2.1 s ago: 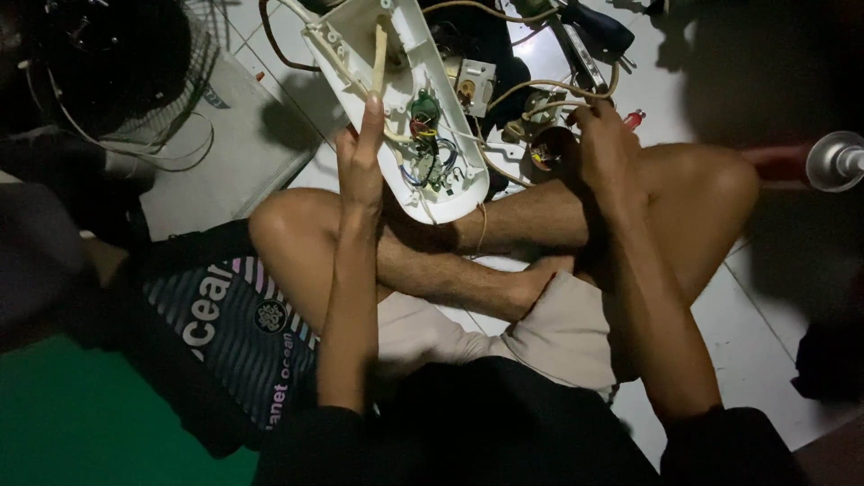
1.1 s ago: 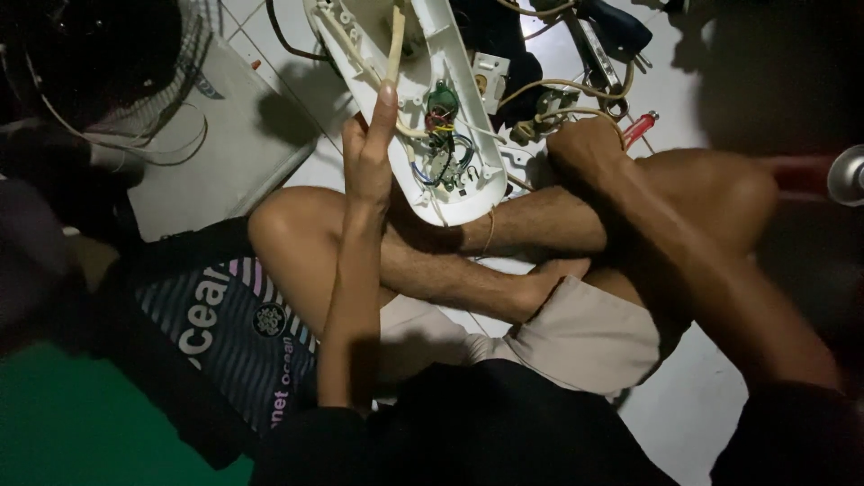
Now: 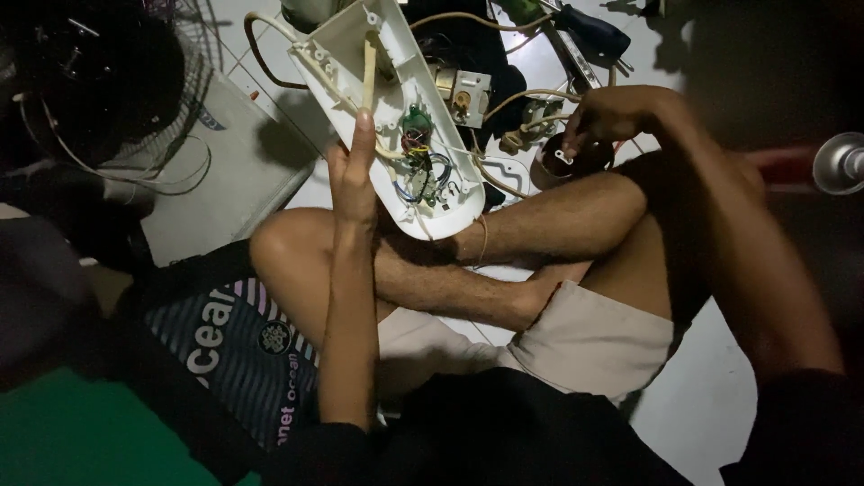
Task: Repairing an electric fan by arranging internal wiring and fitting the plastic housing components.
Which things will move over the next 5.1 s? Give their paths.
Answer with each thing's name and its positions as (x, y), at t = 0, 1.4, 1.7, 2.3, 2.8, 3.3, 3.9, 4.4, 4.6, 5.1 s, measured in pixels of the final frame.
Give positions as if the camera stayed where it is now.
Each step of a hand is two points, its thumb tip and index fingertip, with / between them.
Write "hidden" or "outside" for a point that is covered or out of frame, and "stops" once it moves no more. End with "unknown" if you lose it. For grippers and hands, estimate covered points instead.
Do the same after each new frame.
white plastic fan housing with wiring: (398, 124) (357, 180) (350, 194) (348, 219) stops
small white plastic cable clamp: (563, 157) (587, 152) (570, 172) (516, 240) (493, 249) (506, 245) (510, 250) (516, 239) (509, 239) (493, 241)
left hand: (363, 122)/(389, 133) (340, 173)/(290, 158) (335, 204)/(242, 195) (489, 255)/(465, 224) (504, 251)/(501, 241) (504, 249)/(506, 246) (521, 258)/(505, 248) (510, 251)/(497, 235) (511, 251)/(495, 232) (495, 244)/(479, 226)
right hand: (575, 144)/(568, 153) (589, 159)/(595, 138) (576, 180)/(581, 158) (520, 245)/(542, 229) (540, 207)/(546, 189) (561, 148)/(569, 147) (565, 149)/(565, 152) (541, 228)/(544, 215) (526, 234)/(528, 226) (500, 247)/(503, 238)

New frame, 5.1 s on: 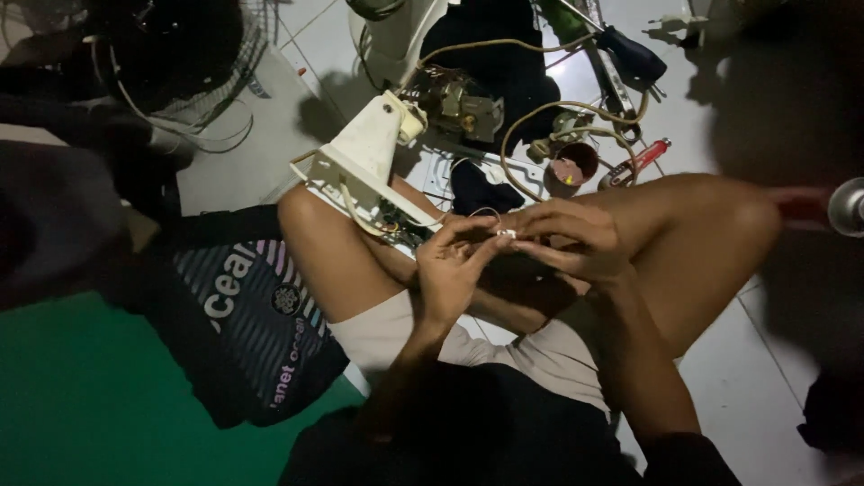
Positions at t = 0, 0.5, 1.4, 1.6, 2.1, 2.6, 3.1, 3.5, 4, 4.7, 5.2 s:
white plastic fan housing with wiring: (367, 192) (367, 192) (483, 138) (499, 133) (492, 137) (490, 142) (488, 159) stops
small white plastic cable clamp: (506, 235) (487, 242) (526, 191) (527, 186) (511, 194) (504, 201) (510, 196) (509, 196) (512, 193) (483, 146) (498, 123)
left hand: (507, 239)/(494, 219) (449, 235)/(429, 215) (447, 75)/(433, 59) (474, 100)/(463, 64) (474, 107)/(465, 83) (475, 105)/(468, 86) (488, 136)/(477, 80) (487, 136)/(476, 85) (492, 128)/(482, 95) (488, 127)/(488, 103) (476, 122)/(479, 103)
right hand: (512, 241)/(516, 233) (503, 244)/(495, 243) (525, 203)/(526, 189) (525, 194)/(529, 184) (513, 202)/(514, 193) (507, 211)/(507, 204) (515, 209)/(514, 200) (517, 205)/(513, 196) (529, 201)/(520, 192) (495, 149)/(482, 145) (498, 159)/(477, 153)

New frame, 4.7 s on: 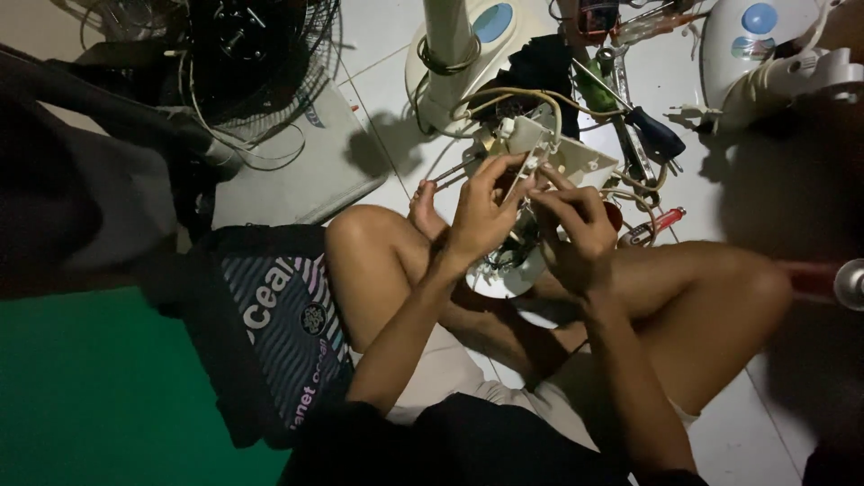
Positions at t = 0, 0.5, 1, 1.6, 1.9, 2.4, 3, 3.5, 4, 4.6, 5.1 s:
white plastic fan housing with wiring: (532, 209) (531, 205) (529, 216) (532, 217) (530, 216) (524, 215) (523, 215) (523, 212) (515, 216) stops
small white plastic cable clamp: (531, 193) (545, 175) (561, 157) (558, 108) (567, 93) (556, 104) (554, 96) (556, 100) (535, 171) (520, 177) (526, 170)
left hand: (529, 179)/(529, 159) (523, 173)/(524, 158) (529, 190)/(529, 171) (524, 184)/(519, 168) (534, 188)/(520, 169) (529, 183)/(526, 162) (525, 177)/(519, 166) (521, 179)/(518, 160) (516, 177)/(518, 162) (514, 190)/(524, 160) (512, 180)/(520, 167)
right hand: (539, 197)/(531, 192) (536, 208)/(519, 200) (564, 167)/(559, 157) (560, 116)/(554, 104) (567, 104)/(562, 92) (555, 116)/(557, 102) (554, 106)/(553, 96) (555, 109)/(556, 98) (547, 176)/(537, 172) (531, 184)/(526, 182) (533, 181)/(525, 176)

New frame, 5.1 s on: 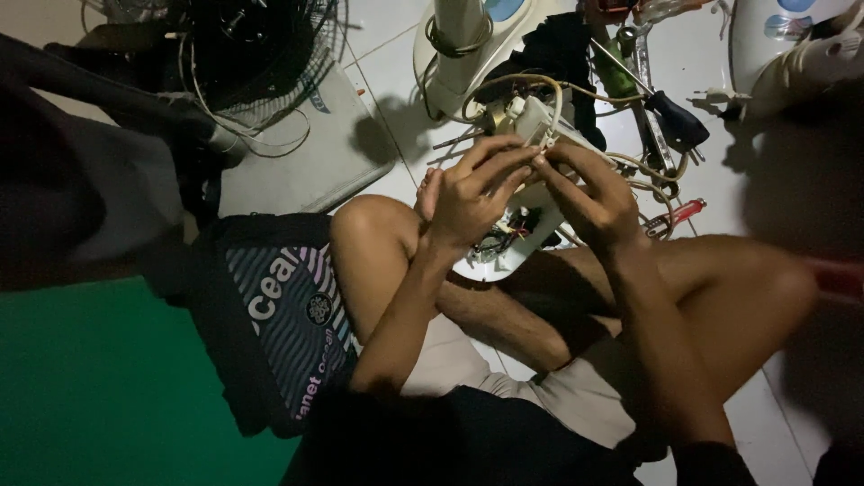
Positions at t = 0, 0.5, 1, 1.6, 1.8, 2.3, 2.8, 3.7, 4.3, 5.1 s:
right hand: (545, 165)/(537, 160) (558, 159)/(551, 155) (560, 162)/(555, 158) (548, 153)/(554, 154) (557, 156)/(555, 155) (552, 161)/(550, 154) (550, 157)/(548, 152) (556, 155)/(550, 149) (558, 158)/(558, 147) (555, 164)/(552, 158)

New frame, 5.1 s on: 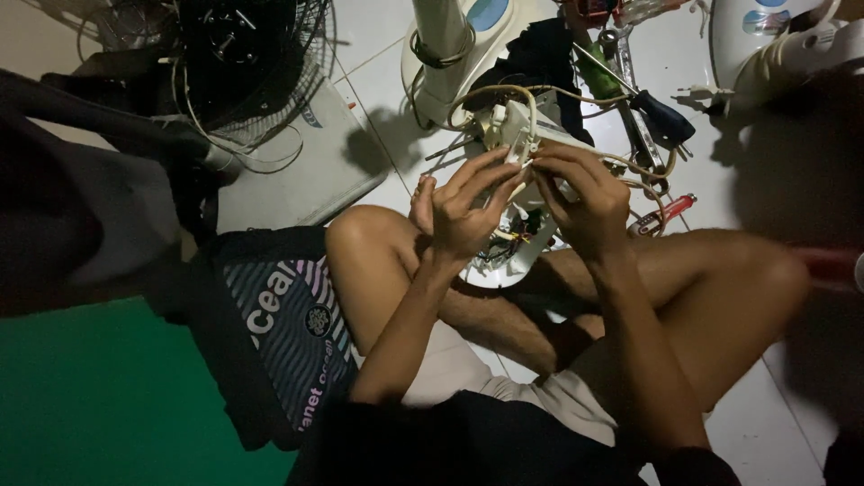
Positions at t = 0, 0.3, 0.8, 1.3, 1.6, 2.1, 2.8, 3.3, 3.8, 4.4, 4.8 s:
right hand: (539, 167)/(535, 161) (538, 167)/(534, 163) (539, 172)/(539, 166) (543, 160)/(537, 156) (534, 156)/(534, 154) (532, 159)/(535, 158) (535, 169)/(537, 165) (539, 173)/(534, 165) (543, 176)/(539, 165) (535, 178)/(536, 152) (536, 185)/(528, 156)

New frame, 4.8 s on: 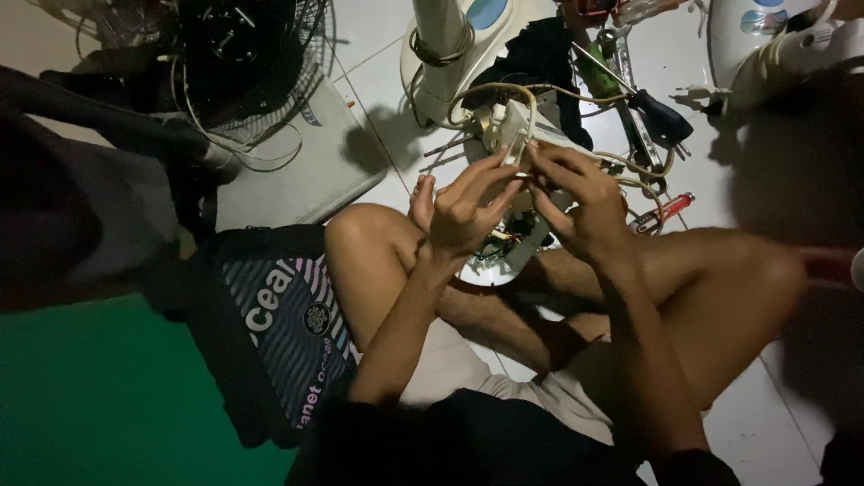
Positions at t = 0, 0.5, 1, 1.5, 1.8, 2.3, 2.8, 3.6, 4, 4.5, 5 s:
left hand: (512, 176)/(513, 171) (518, 179)/(517, 167) (518, 181)/(521, 171) (517, 180)/(517, 173) (518, 180)/(518, 172) (514, 183)/(514, 177) (522, 180)/(527, 175) (512, 178)/(513, 165) (512, 177)/(510, 165) (519, 184)/(514, 183) (435, 149)/(464, 174)
right hand: (533, 184)/(524, 155) (537, 176)/(537, 171) (542, 173)/(537, 167) (540, 170)/(543, 157) (541, 175)/(541, 162) (538, 183)/(536, 169) (540, 176)/(537, 170) (534, 178)/(531, 170) (529, 176)/(528, 165) stops

